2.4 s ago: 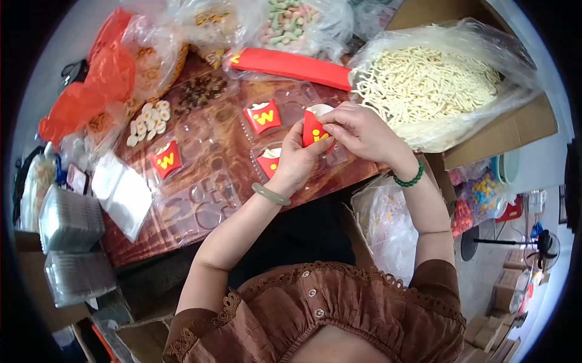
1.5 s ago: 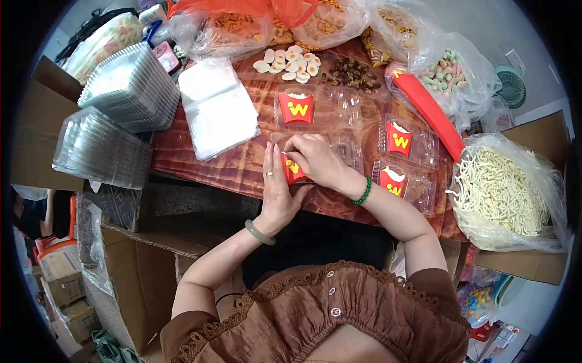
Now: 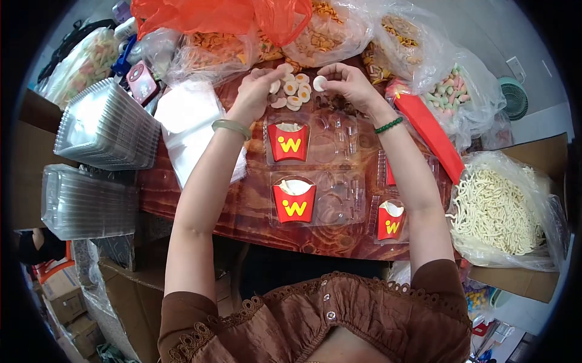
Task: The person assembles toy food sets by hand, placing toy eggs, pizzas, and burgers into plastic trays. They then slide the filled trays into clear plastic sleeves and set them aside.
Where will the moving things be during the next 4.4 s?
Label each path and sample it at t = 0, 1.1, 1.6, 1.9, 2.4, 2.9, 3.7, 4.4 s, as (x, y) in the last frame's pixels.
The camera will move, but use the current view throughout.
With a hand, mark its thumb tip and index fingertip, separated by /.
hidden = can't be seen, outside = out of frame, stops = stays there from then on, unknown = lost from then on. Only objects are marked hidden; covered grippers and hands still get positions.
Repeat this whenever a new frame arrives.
toy fried egg: (320, 83) (321, 125) stops
toy fried egg: hidden (314, 91) (327, 186) stops
toy fried egg: hidden hidden (308, 177) (332, 185) (415, 212) (417, 158) stops
toy fried egg: hidden hidden hidden hidden (404, 216) (413, 202) stops
left hand: (283, 70)/(286, 77) (312, 91)/(312, 89) (307, 176)/(316, 170) (330, 188)/(333, 180) (404, 208)/(409, 211) (416, 199)/(415, 195) (395, 258)/(405, 253) (396, 255)/(405, 250)
right hand: (320, 81)/(319, 78) (322, 97)/(320, 91) (328, 181)/(327, 173) (346, 189)/(336, 177) (427, 216)/(429, 212) (423, 154)/(425, 151) (419, 215)/(421, 210) (420, 209)/(421, 205)

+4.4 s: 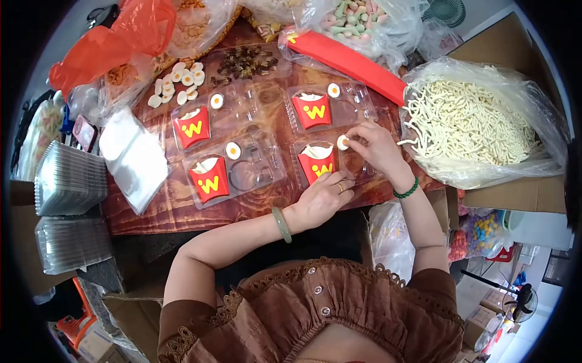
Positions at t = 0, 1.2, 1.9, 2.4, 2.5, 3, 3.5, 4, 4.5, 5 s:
handful of toy burgers: hidden hidden hidden hidden hidden (181, 15) (232, 75) (294, 162) (312, 168) (338, 181)
left hand: (341, 201)/(351, 193) (217, 14)/(219, 11) outside outside outside outside (226, 55)/(233, 44) (291, 128)/(309, 131) (311, 140)/(323, 142) (339, 159)/(353, 163)
right hand: (354, 142)/(352, 138) (357, 126)/(353, 118) (366, 136)/(362, 128) (357, 145)/(353, 137) (353, 144)/(348, 135) (239, 11)/outside (255, 88)/(256, 83) (315, 139)/(310, 128) (335, 186)/(331, 171) (435, 212)/(425, 212)

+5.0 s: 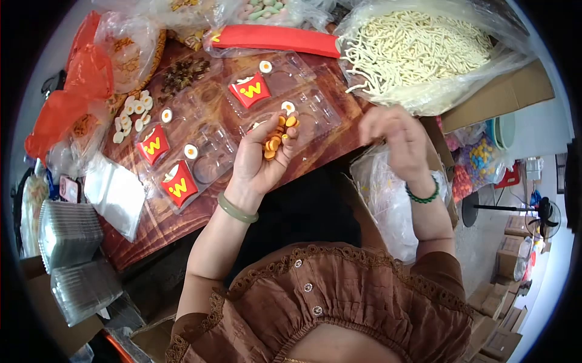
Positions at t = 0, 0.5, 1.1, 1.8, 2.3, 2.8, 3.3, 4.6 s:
handful of toy burgers: (277, 136) (319, 158) (326, 170) (230, 154) (169, 175) (169, 166) (183, 164) (214, 185)
small toy burger: hidden hidden hidden (233, 127) (196, 114) (172, 107) stops
small toy burger: hidden hidden hidden hidden hidden hidden (187, 150) (204, 140)
left hand: (270, 115)/(286, 115) (318, 136)/(333, 131) (326, 150)/(342, 150) (223, 125)/(236, 118) (149, 162)/(166, 145) (152, 156)/(166, 135) (161, 147)/(177, 135) (190, 166)/(212, 152)
right hand: (382, 124)/(373, 130) (362, 167)/(358, 148) (414, 182)/(419, 174) (233, 124)/(231, 122) (171, 109)/(173, 104) (172, 103)/(172, 101) (182, 149)/(173, 145) (210, 165)/(201, 162)

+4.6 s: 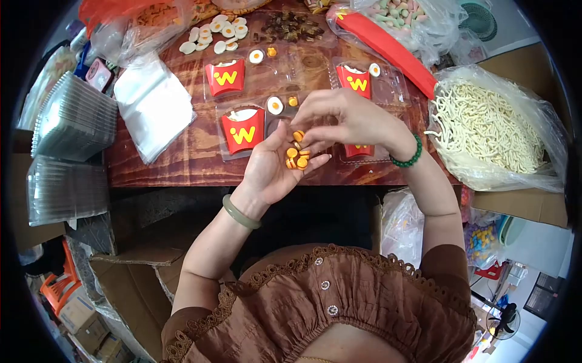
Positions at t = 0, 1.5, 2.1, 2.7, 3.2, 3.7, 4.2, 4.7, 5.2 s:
handful of toy burgers: (296, 154) (385, 105) (332, 73) hidden hidden hidden hidden hidden hidden
small toy burger: hidden (390, 103) (390, 121) (399, 112) hidden hidden hidden (389, 113) (389, 113)
red plastic bag: (123, 7) (123, 7) (123, 7) (123, 7) (123, 7) outside outside outside outside
clear bag of toy pizza slices: (150, 23) (150, 23) (150, 23) (150, 23) (150, 23) (170, 30) (176, 29) (141, 16) (142, 15)
left hand: (281, 121)/(312, 121) (390, 90)/(399, 89) (330, 57)/(341, 61) outside outside (158, 21)/(151, 17) (173, 34)/(175, 25) (129, 2)/outside (141, 23)/(149, 9)
right hand: (311, 134)/(302, 125) (398, 109)/(394, 97) (398, 121)/(397, 116) (411, 112)/(410, 103) (393, 107)/(392, 101) (378, 106)/(376, 98) (369, 94)/(365, 87) outside/(145, 5) outside

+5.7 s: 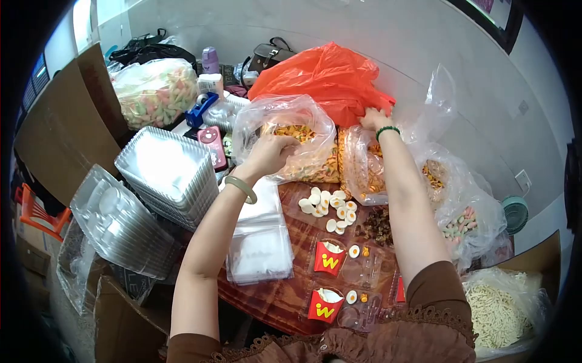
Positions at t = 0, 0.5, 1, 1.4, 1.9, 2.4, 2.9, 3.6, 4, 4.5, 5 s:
clear bag of toy pizza slices: (291, 141) (299, 150) (309, 147) (304, 147) (299, 155) stops
handful of toy pizza slices: hidden hidden hidden (288, 136) (293, 137) (288, 186) (304, 252) (318, 264) (326, 273) (315, 266) (315, 267)
toy pizza slice: hidden hidden hidden hidden hidden (355, 215) (357, 269) (360, 276) (360, 276) (360, 276) (354, 275)
left hand: (291, 149)/(295, 145) (305, 138)/(307, 139) (308, 150)/(307, 140) (285, 122)/(296, 118) (280, 124)/(291, 117) (284, 172)/(300, 164) (298, 240)/(311, 234) (312, 250)/(328, 244) (321, 259)/(336, 253) (311, 253)/(326, 247) (312, 254)/(326, 247)
right hand: (361, 111)/(364, 106) (336, 177)/(334, 165) (344, 162)/(340, 156) (338, 170)/(338, 159) (310, 145)/(313, 140) (356, 218)/(356, 213) (358, 267)/(362, 264) (363, 268)/(362, 260) (363, 281)/(364, 274) (355, 279)/(358, 271) (356, 276)/(357, 270)

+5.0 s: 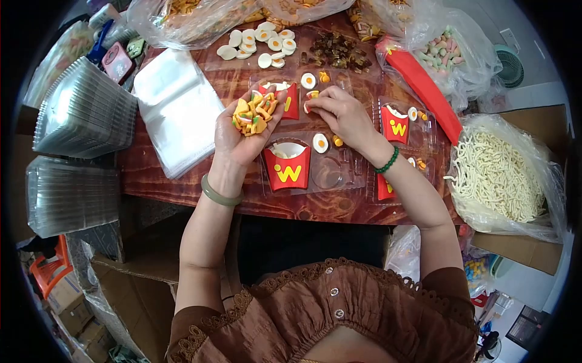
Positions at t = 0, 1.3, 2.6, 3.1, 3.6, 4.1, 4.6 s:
handful of toy pizza slices: (254, 113) (252, 115) (244, 107) (291, 119) (313, 148) (261, 123) (253, 115)
toy pizza slice: hidden hidden hidden hidden (341, 131) (337, 99) (319, 113)
left hand: (242, 97)/(259, 83) (239, 98)/(257, 83) (243, 92)/(257, 78) (282, 100)/(309, 91) (296, 118)/(327, 105) (247, 104)/(274, 88) (235, 100)/(259, 84)
right hand: (317, 111)/(314, 102) (314, 113)/(314, 106) (509, 218)/(517, 214) (479, 271)/(482, 268) (358, 136)/(356, 127) (346, 100)/(342, 92) (329, 115)/(325, 109)

